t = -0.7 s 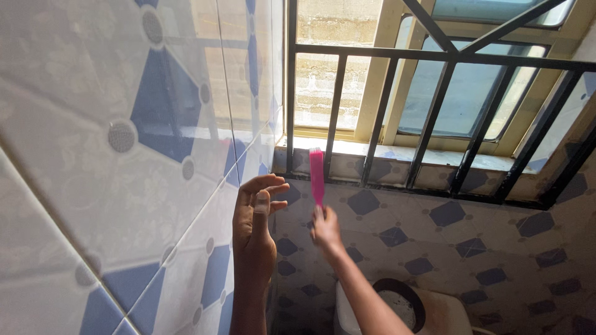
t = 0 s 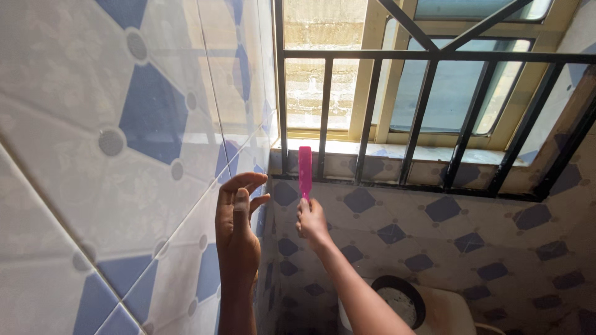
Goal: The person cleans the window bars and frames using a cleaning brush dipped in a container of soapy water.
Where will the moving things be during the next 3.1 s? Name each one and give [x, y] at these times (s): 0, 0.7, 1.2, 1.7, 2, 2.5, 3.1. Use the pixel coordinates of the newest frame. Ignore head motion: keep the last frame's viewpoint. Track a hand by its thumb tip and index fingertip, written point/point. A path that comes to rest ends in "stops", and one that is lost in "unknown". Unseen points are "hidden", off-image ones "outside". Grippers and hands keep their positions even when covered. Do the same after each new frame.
pink cleaning brush: [305, 175] [329, 223] [409, 326] [401, 303] [406, 299] [356, 203] [329, 187]
left hand: [240, 193]/[255, 180] [286, 200]/[301, 181] [306, 256]/[315, 246] [310, 270]/[319, 263] [295, 266]/[303, 258] [281, 220]/[291, 210] [256, 216]/[269, 204]
right hand: [305, 202]/[301, 212] [338, 250]/[336, 261] outside [415, 320]/[415, 308] [419, 318]/[424, 319] [377, 223]/[377, 220] [353, 203]/[353, 217]

